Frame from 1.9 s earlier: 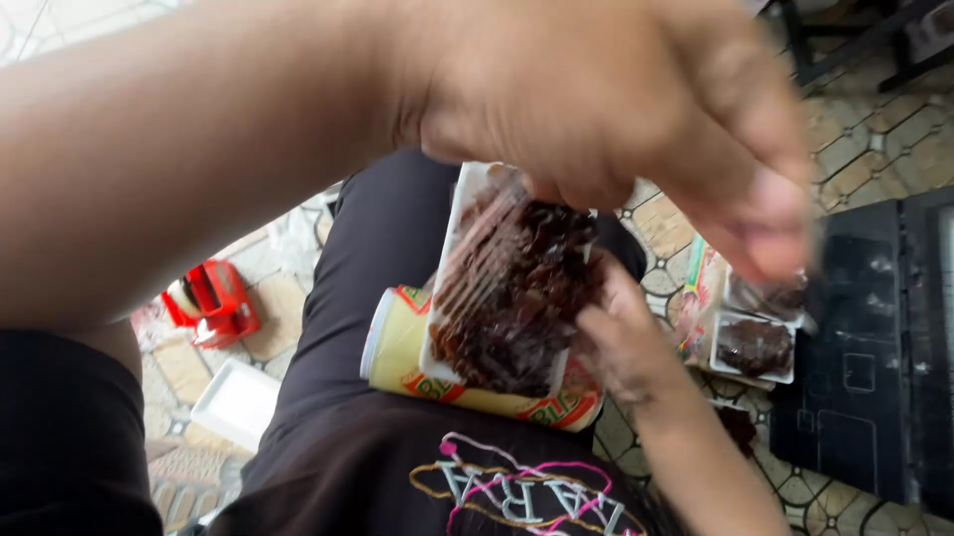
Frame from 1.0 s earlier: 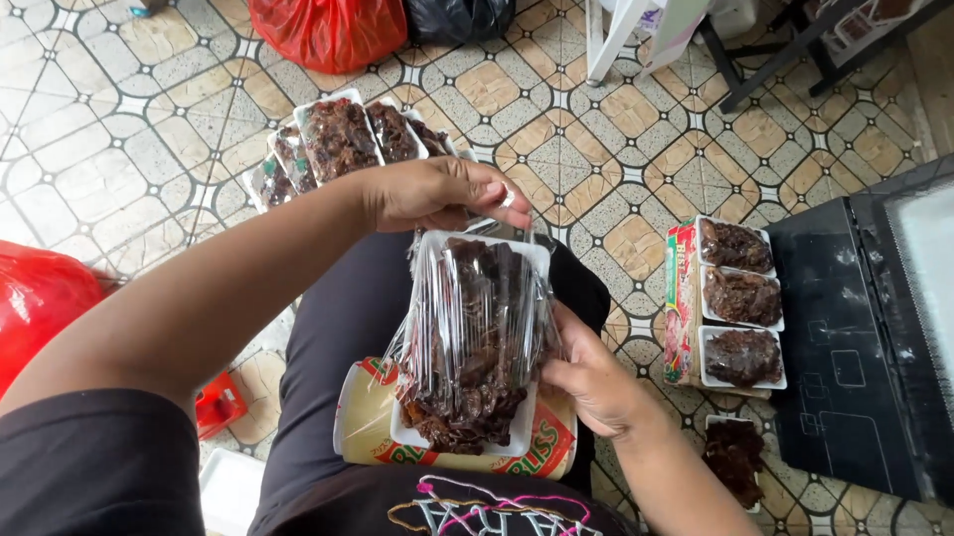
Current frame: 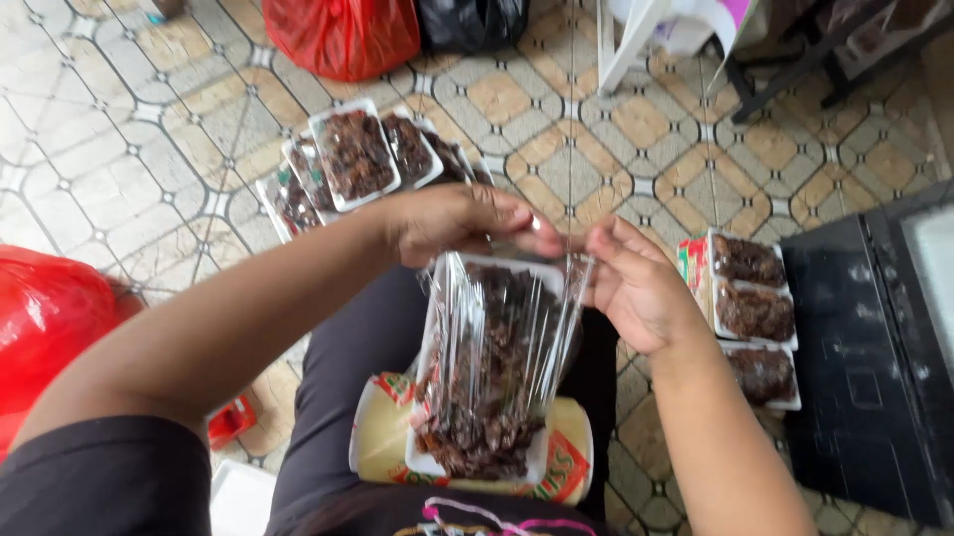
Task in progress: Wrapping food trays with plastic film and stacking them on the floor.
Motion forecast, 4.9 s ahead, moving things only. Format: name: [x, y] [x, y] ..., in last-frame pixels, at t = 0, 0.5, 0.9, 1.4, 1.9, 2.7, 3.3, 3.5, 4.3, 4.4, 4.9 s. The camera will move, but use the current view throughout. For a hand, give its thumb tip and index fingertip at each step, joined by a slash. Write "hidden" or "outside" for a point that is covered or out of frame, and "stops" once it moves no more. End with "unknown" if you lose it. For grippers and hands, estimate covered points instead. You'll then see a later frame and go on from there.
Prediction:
white foam tray of dark mushrooms: [489, 369] [492, 367] [498, 373] [496, 385] [484, 389] [486, 388] [489, 376] [478, 359] [501, 297] [493, 323] [478, 371]
yellow BLISS plastic film roll: [468, 444] [468, 444] [468, 444] [468, 444] [468, 444] [468, 444] [468, 444] [468, 444] [575, 291] [567, 281] [500, 230]
left hand: [534, 216]/[556, 232] [513, 225]/[526, 246] [500, 253]/[492, 267] [498, 297]/[473, 312] [478, 309]/[489, 323] [412, 262]/[496, 295] [424, 278]/[511, 310] [415, 265]/[502, 305] [437, 180]/[541, 229] [443, 221]/[532, 255] [424, 275]/[498, 287]
right hand: [594, 231]/[597, 249] [586, 247]/[585, 263] [581, 273]/[566, 285] [591, 330]/[564, 315] [612, 313]/[555, 289] [579, 304]/[562, 293] [572, 307]/[549, 290] [610, 393]/[587, 364] [589, 255]/[584, 214] [579, 272]/[592, 204] [573, 223]/[580, 189]

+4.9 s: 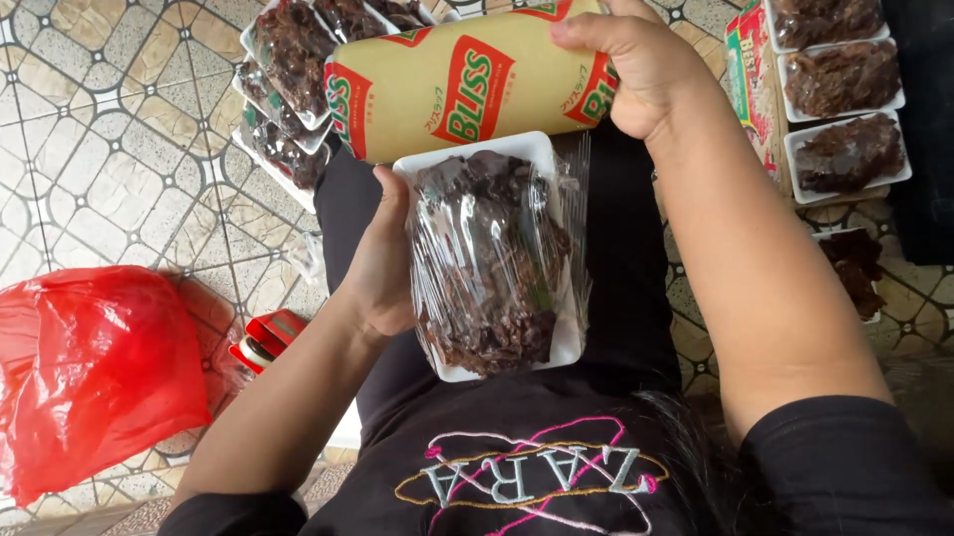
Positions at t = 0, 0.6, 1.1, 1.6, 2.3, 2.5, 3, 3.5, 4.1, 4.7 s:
white foam tray of dark mushrooms: [489, 256] [483, 285] [480, 295] [467, 309] [464, 313] [467, 307] [468, 308] [482, 312] [463, 320] [420, 324]
yellow BLISS plastic film roll: [474, 82] [472, 110] [486, 153] stops
small metal cutter blade: hidden hidden hidden hidden hidden hidden hidden hidden [755, 234] [513, 223]
left hand: [382, 167]/[485, 153] [416, 181]/[501, 206] [419, 188]/[500, 228] [417, 188]/[481, 243] [389, 230]/[440, 248] [336, 274]/[386, 276] [419, 204]/[480, 239] [465, 218]/[515, 227] [438, 213]/[497, 245] [401, 212]/[463, 246]
right hand: [556, 32]/outside [568, 67]/[575, 45] [610, 240]/[595, 224] [522, 204]/[499, 208] [515, 217]/[510, 221] [524, 217]/[516, 218] [526, 214]/[510, 207] [687, 278]/[681, 266] [733, 243]/[750, 233] [548, 246]/[505, 195]

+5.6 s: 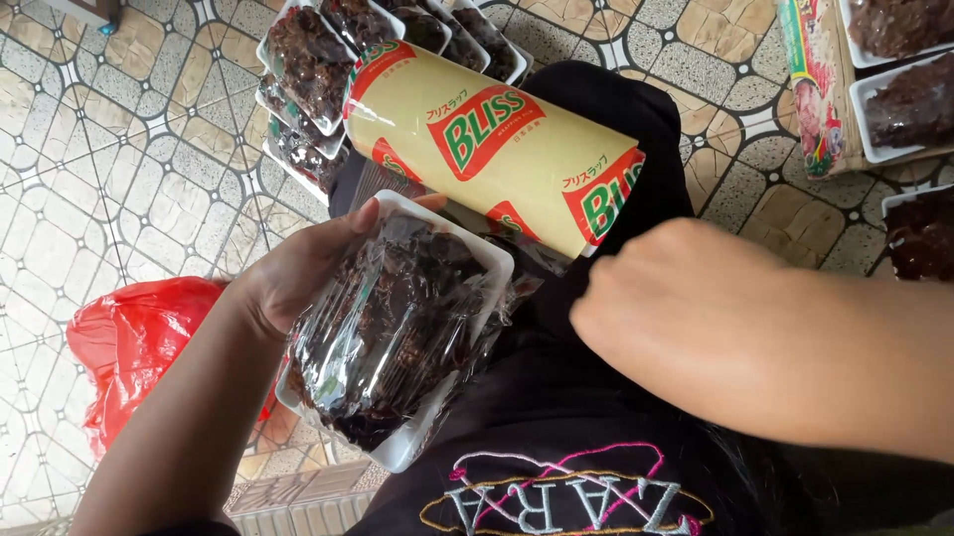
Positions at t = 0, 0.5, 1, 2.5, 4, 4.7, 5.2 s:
white foam tray of dark mushrooms: [396, 328] [383, 330] [346, 341] [292, 376] [399, 280] [510, 264] [552, 250]
small metal cutter blade: [563, 265] [500, 246] [440, 228] [390, 212] hidden hidden hidden
left hand: [380, 209]/[453, 210] [363, 213]/[439, 222] [348, 230]/[421, 245] [332, 266]/[367, 291] [286, 102]/[377, 159] [391, 204]/[428, 164] [442, 268]/[451, 250]
right hand: [660, 324]/[658, 351] [553, 250]/[509, 234] [510, 258]/[480, 229] [440, 236]/[402, 194] [687, 177]/[590, 226] [573, 151]/[527, 161] [587, 179]/[548, 185]

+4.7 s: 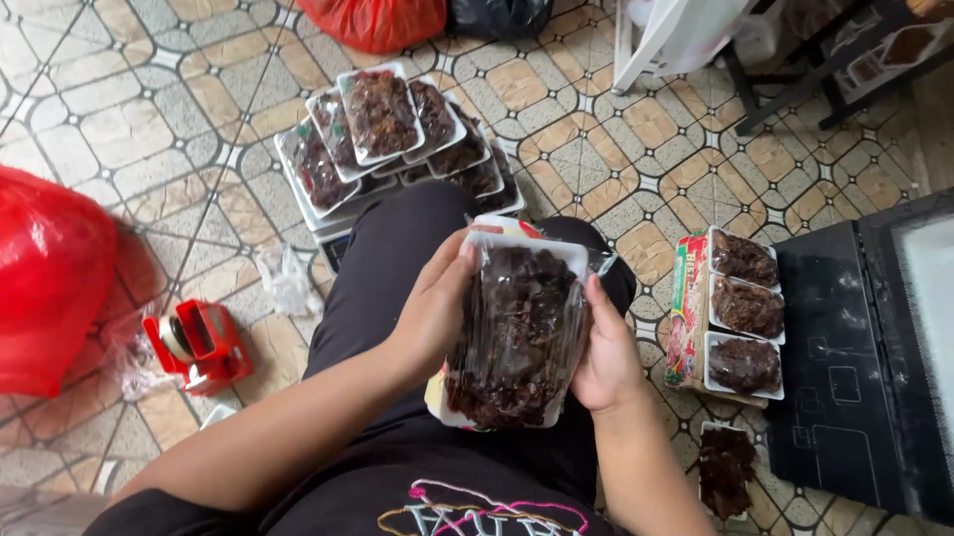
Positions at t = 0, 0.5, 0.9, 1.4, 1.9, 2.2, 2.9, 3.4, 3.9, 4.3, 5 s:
white foam tray of dark mushrooms: [514, 328] [540, 334] [531, 334] [535, 332] [531, 336] [529, 331] [532, 327] [535, 327] [529, 331] stops
left hand: [470, 239]/[499, 229] [461, 306]/[469, 298] [465, 337]/[463, 348] [475, 388]/[461, 373] [467, 359]/[467, 368] [468, 337]/[465, 357] [492, 269]/[491, 286] [504, 286]/[484, 298] [479, 279]/[475, 289] [500, 252]/[505, 258] [474, 250]/[473, 260]
right hand: [591, 273]/[550, 265] [592, 295]/[558, 287] [594, 293]/[558, 288] [599, 295]/[566, 290] [591, 297]/[559, 292] [587, 292]/[551, 287] [606, 293]/[563, 276] [599, 289]/[552, 280] [597, 294]/[552, 282] [595, 291]/[550, 275] [621, 305]/[597, 303]

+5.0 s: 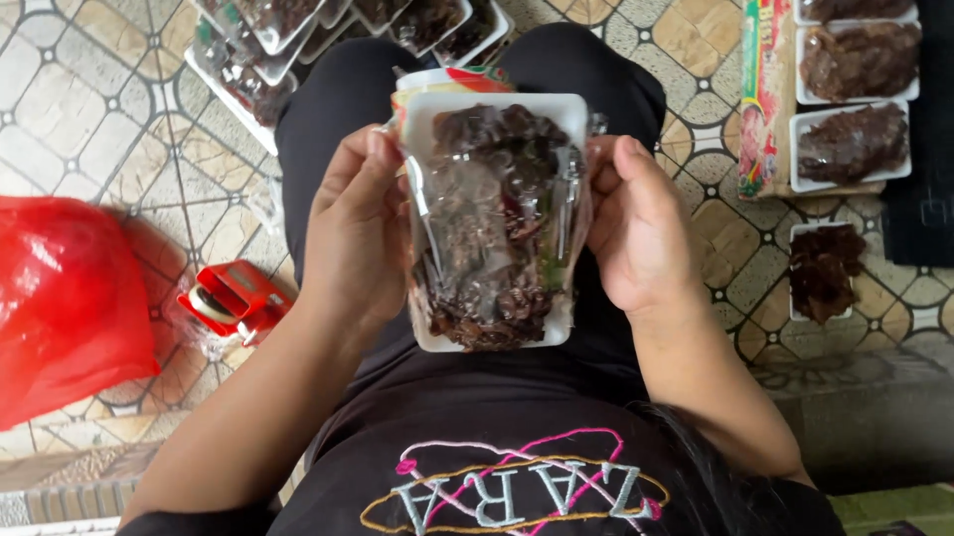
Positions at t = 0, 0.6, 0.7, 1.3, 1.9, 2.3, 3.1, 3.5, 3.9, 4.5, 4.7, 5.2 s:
white foam tray of dark mushrooms: [492, 223] [486, 218] [489, 218] [487, 218] [490, 219] [491, 217] [486, 255] [475, 276] [465, 243] [402, 192] [401, 189] [396, 188]
left hand: [381, 142]/[389, 155] [371, 131]/[386, 136] [372, 133]/[386, 137] [367, 129]/[388, 138] [377, 133]/[391, 150] [372, 113]/[388, 137] [379, 160]/[371, 193] [384, 175]/[394, 177] [355, 156]/[402, 150] [315, 132]/[345, 110] [322, 132]/[346, 105] [316, 143]/[335, 111]
right hand: [625, 144]/[592, 150] [590, 174]/[575, 194] [590, 170]/[576, 186] [608, 158]/[597, 164] [636, 108]/[621, 129] [621, 111]/[601, 126] [526, 172]/[492, 127] [498, 170]/[429, 146] [480, 155]/[439, 132] [545, 245]/[519, 235] [540, 241]/[524, 226] [534, 239]/[524, 223]

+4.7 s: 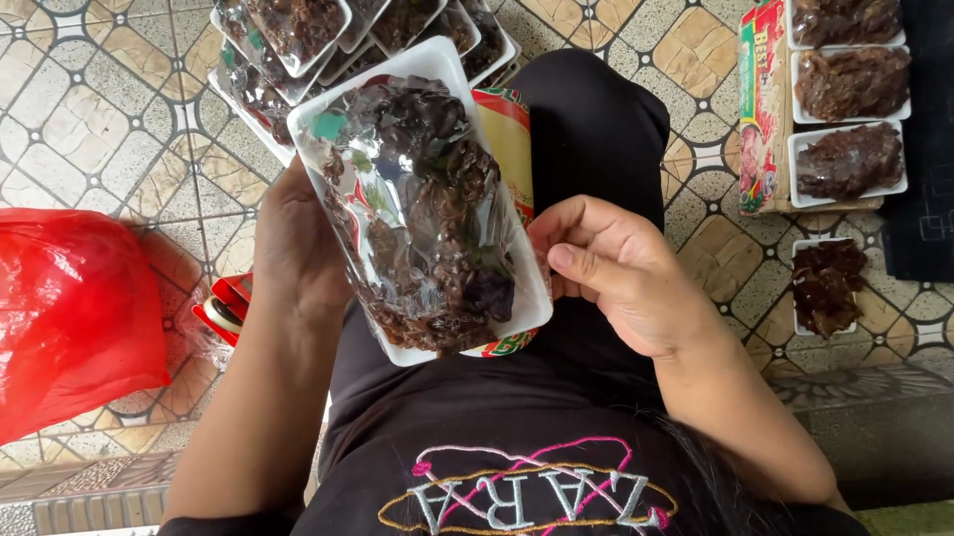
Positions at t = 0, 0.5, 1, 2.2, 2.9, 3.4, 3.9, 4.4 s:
white foam tray of dark mushrooms: [420, 205] [415, 204] [412, 204] [436, 210] [432, 211] [426, 206] [431, 216] [453, 221]
left hand: [348, 152]/[370, 128] [341, 162]/[359, 133] [337, 147]/[376, 115] [336, 133]/[367, 143] [357, 115]/[370, 129] [324, 105]/[374, 114] [300, 154]/[295, 160] [323, 137]/[445, 132]
right hand: [552, 254]/[536, 240] [546, 253]/[536, 238] [549, 269]/[528, 255] [554, 239]/[528, 230] [552, 221]/[532, 206] [526, 222]/[514, 237] [550, 210]/[554, 234] [515, 245]/[494, 248]

